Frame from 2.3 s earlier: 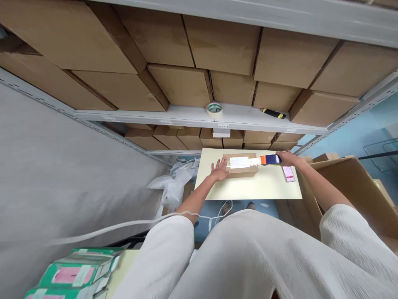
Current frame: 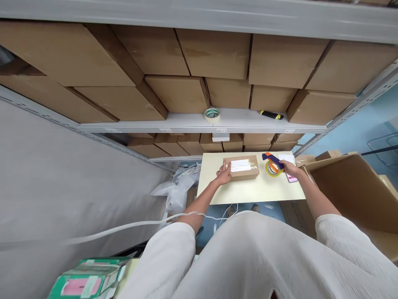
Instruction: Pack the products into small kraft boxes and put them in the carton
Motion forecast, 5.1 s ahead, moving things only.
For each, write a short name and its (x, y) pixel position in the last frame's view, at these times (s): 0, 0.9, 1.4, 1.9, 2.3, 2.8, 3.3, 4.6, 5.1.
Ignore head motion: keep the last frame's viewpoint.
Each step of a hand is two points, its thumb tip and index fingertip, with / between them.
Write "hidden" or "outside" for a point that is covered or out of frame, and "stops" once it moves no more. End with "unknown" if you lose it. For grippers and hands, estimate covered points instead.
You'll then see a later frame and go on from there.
orange and blue tape dispenser: (272, 164) (243, 118) stops
left hand: (232, 175)/(230, 162) (231, 177)/(232, 164) (234, 176)/(235, 164) (235, 179)/(233, 167) (244, 176)/(242, 166) (271, 172)/(274, 166) (283, 167)/(285, 163) (287, 156)/(287, 153) (286, 157)/(286, 153)
right hand: (276, 161)/(275, 166) (247, 124)/(247, 116) (240, 170)/(237, 160) (248, 177)/(250, 166) (258, 176)/(259, 168) (292, 168)/(289, 165) (298, 161)/(295, 162) (292, 155)/(292, 155) (289, 156)/(288, 154)

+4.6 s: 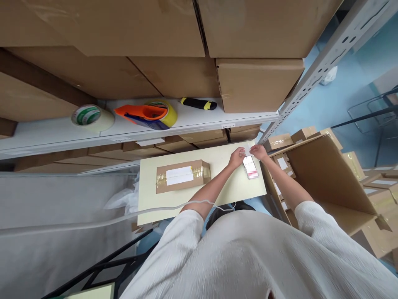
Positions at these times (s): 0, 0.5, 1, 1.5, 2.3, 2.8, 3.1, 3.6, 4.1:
white adhesive label: (247, 149) (244, 149) (244, 150) (242, 150) (225, 152) (212, 160) (188, 167) (175, 185) (177, 179)
left hand: (243, 154)/(245, 149) (243, 155)/(244, 149) (240, 155)/(242, 152) (229, 156)/(233, 154) (218, 155)/(221, 152) (203, 163)/(200, 154) (174, 174)/(171, 163) (160, 187)/(158, 179) (161, 184)/(154, 179)
right hand: (250, 152)/(250, 151) (246, 153)/(245, 151) (251, 153)/(246, 154) (259, 152)/(254, 152) (258, 156)/(255, 155) (220, 166)/(221, 159) (201, 172)/(202, 172) (185, 188)/(186, 186) (185, 180)/(189, 172)

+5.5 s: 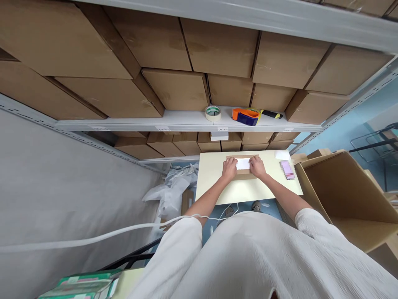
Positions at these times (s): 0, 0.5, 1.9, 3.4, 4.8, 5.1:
small kraft box: (243, 167) (243, 165) (272, 173) (338, 184) (310, 175) (310, 175)
white adhesive label: (243, 164) (242, 164) (272, 171) (340, 183) (311, 174) (311, 174)
left hand: (233, 166)/(238, 163) (240, 173)/(239, 161) (264, 180)/(265, 161) (319, 178)/(323, 178) (308, 179)/(311, 178) (316, 177)/(319, 177)
right hand: (251, 163)/(249, 162) (243, 171)/(246, 160) (278, 191)/(283, 169) (337, 193)/(346, 190) (312, 184)/(312, 183) (325, 189)/(323, 187)

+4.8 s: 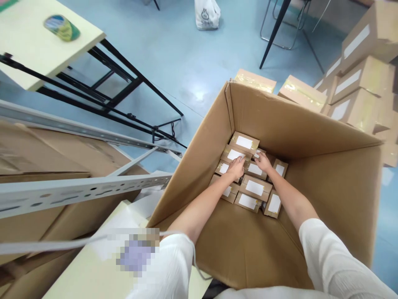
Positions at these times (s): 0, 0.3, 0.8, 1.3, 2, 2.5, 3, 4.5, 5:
left hand: (242, 168)/(245, 160) (243, 171)/(248, 161) (243, 214)/(250, 192) outside unknown
right hand: (256, 159)/(255, 153) (270, 165)/(267, 161) (298, 198)/(291, 190) unknown

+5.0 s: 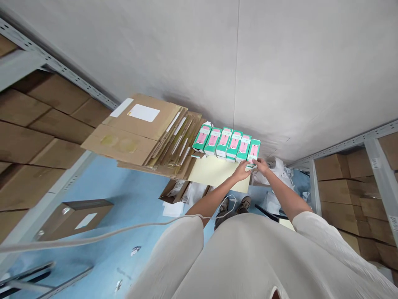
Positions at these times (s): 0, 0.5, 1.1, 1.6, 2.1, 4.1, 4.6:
green product box with pink picture: (254, 152) (255, 152) (264, 156) (274, 180) (298, 230) (328, 284) (344, 288)
left hand: (250, 171)/(252, 163) (254, 175)/(256, 165) (259, 175)/(258, 162) (264, 195)/(270, 188) unknown
right hand: (252, 159)/(254, 160) (253, 159)/(255, 158) (259, 163)/(263, 162) (267, 187)/(270, 185) (287, 233)/(289, 230) (332, 285)/(332, 286) (338, 288)/(347, 294)

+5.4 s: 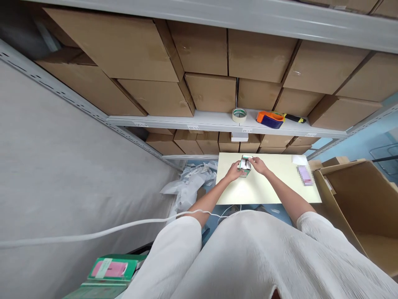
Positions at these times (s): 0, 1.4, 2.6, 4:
pink bottle: hidden (246, 166) (242, 166) (244, 150)
left hand: (244, 171)/(241, 161) (240, 166)/(246, 161) (242, 173)/(244, 158) (244, 156)/(243, 151)
right hand: (248, 158)/(249, 161) (253, 162)/(249, 160) (244, 169)/(244, 161) (247, 153)/(244, 148)

